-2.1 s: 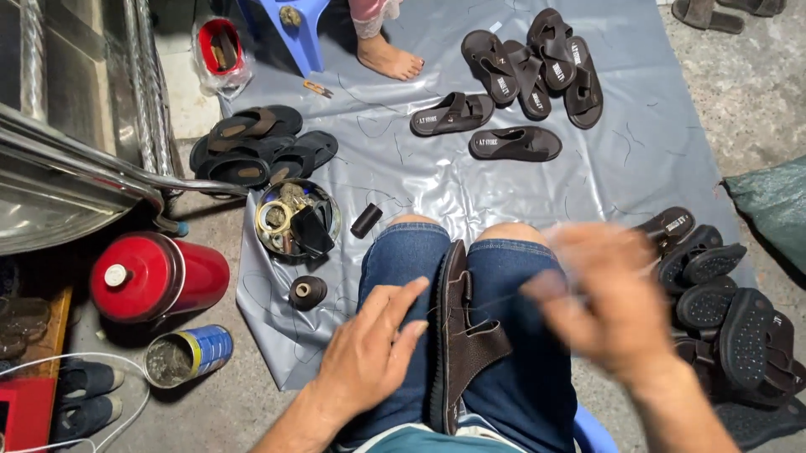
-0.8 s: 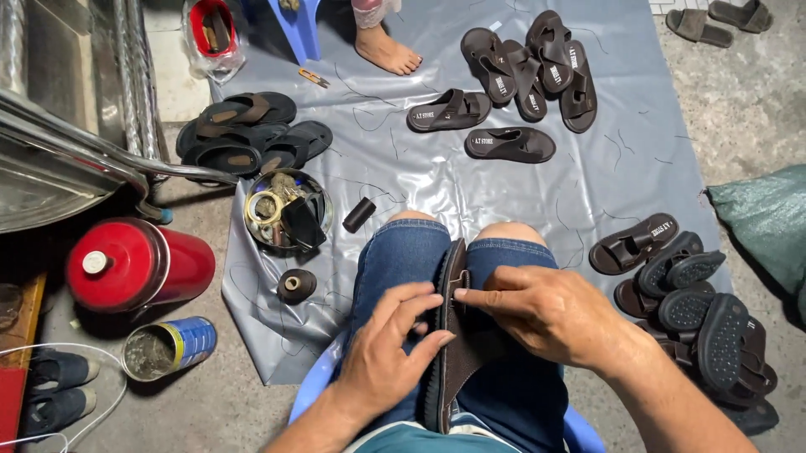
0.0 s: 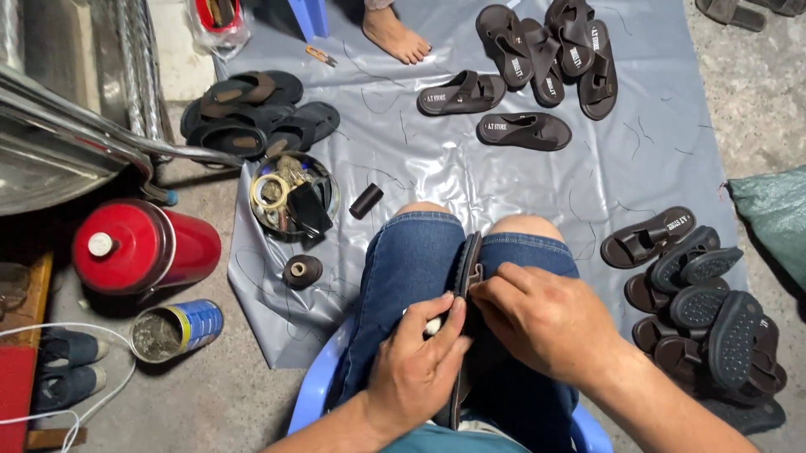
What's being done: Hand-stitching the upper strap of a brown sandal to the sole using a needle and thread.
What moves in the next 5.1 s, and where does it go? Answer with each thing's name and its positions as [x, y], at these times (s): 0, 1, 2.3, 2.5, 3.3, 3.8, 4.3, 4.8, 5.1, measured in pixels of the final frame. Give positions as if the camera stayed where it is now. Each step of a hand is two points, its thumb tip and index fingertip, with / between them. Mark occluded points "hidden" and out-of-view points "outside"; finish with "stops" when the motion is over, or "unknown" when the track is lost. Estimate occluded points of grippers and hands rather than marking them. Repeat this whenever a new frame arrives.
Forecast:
brown sandal with partly stitched strap: [466, 332] [474, 349] [475, 345] [471, 344] [475, 346] [472, 342] [470, 332] stops
metal stitching needle: hidden hidden [500, 312] [522, 301] [515, 294] hidden hidden hidden hidden
white-handled awl: [431, 326] hidden [399, 306] [428, 307] [401, 293] [390, 287] [418, 304] hidden hidden
left hand: [460, 338]/[463, 308] [461, 325]/[480, 280] [430, 332]/[440, 322] [415, 392]/[441, 394] [421, 304]/[444, 276] [456, 327]/[446, 286] [467, 323]/[469, 300] [455, 327]/[459, 302] [445, 328]/[452, 324]
right hand: [480, 305]/[482, 297] [577, 325]/[523, 279] [500, 323]/[493, 295] [500, 308]/[498, 298] [502, 310]/[494, 284] [515, 311]/[474, 286] [515, 319]/[478, 284] [492, 301]/[483, 287] [500, 309]/[479, 287]

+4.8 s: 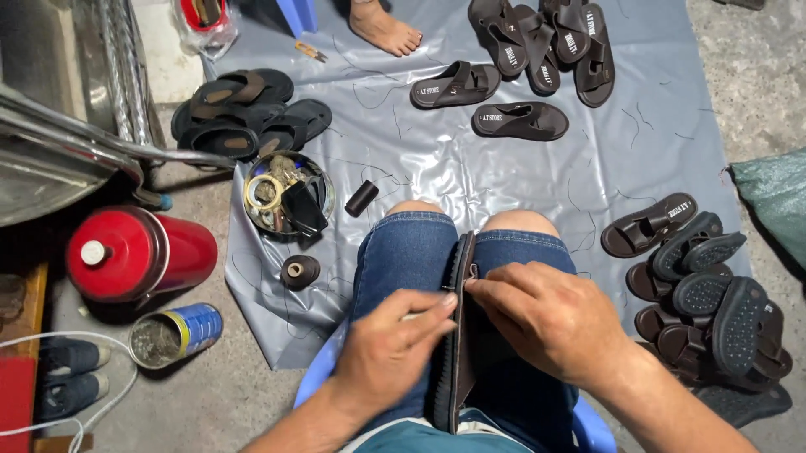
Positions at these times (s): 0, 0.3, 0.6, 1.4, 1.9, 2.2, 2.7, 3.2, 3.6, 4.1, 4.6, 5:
brown sandal with partly stitched strap: [460, 332] [464, 333] [464, 336] [476, 344] [471, 340] [479, 348] [478, 339] [476, 344] [473, 338] stops
metal stitching needle: hidden hidden hidden [538, 304] [499, 296] outside [519, 275] [515, 272] hidden hidden hidden hidden
white-handled awl: hidden hidden hidden hidden [413, 309] [415, 331] [391, 304] [368, 279] [350, 259] [423, 315] [410, 300] [398, 287]
dark stitching thread: hidden hidden hidden [494, 281] hidden hidden hidden hidden hidden hidden [444, 281] [448, 277]
left hand: [446, 326]/[449, 301] [434, 330]/[441, 325] [442, 305]/[456, 264] [474, 295]/[481, 287] [456, 324]/[461, 313] [441, 323]/[447, 293] [426, 410]/[451, 404] [405, 295]/[434, 275] [414, 294]/[414, 259] [458, 322]/[458, 292] [422, 316]/[430, 300] [431, 287]/[439, 264]
right hand: [483, 299]/[474, 285] [492, 307]/[469, 285] [492, 309]/[472, 284] [523, 327]/[506, 257] [489, 313]/[494, 311] [778, 201]/[779, 172] [495, 284]/[486, 277] [490, 287]/[480, 261] [520, 296]/[471, 270] [508, 300]/[465, 275] [488, 297]/[470, 277] [488, 299]/[471, 274]

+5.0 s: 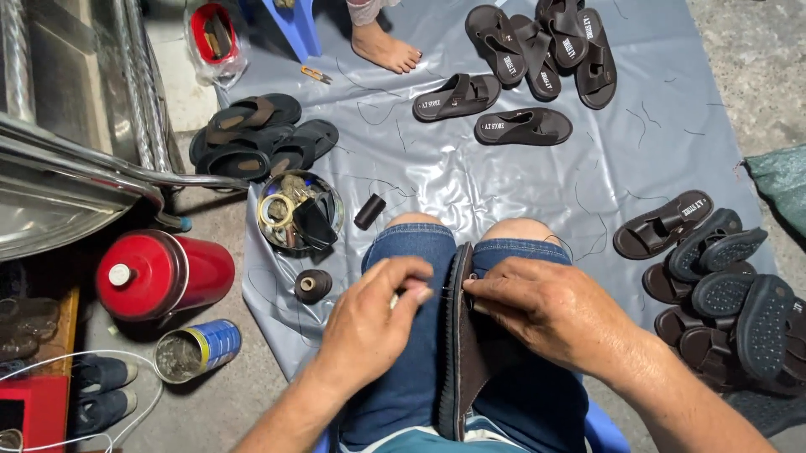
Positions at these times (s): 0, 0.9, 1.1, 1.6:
metal stitching needle: hidden hidden [518, 298] [512, 280]
white-handled awl: [395, 299] hidden hidden [422, 297]
dark stitching thread: [443, 289] [476, 299] [484, 301] hidden
left hand: [427, 299]/[434, 277] [476, 302]/[480, 285] [471, 295]/[476, 287] [458, 291]/[460, 282]
right hand: [481, 310]/[464, 286] [546, 303]/[489, 265] [537, 315]/[494, 259] [471, 291]/[473, 247]

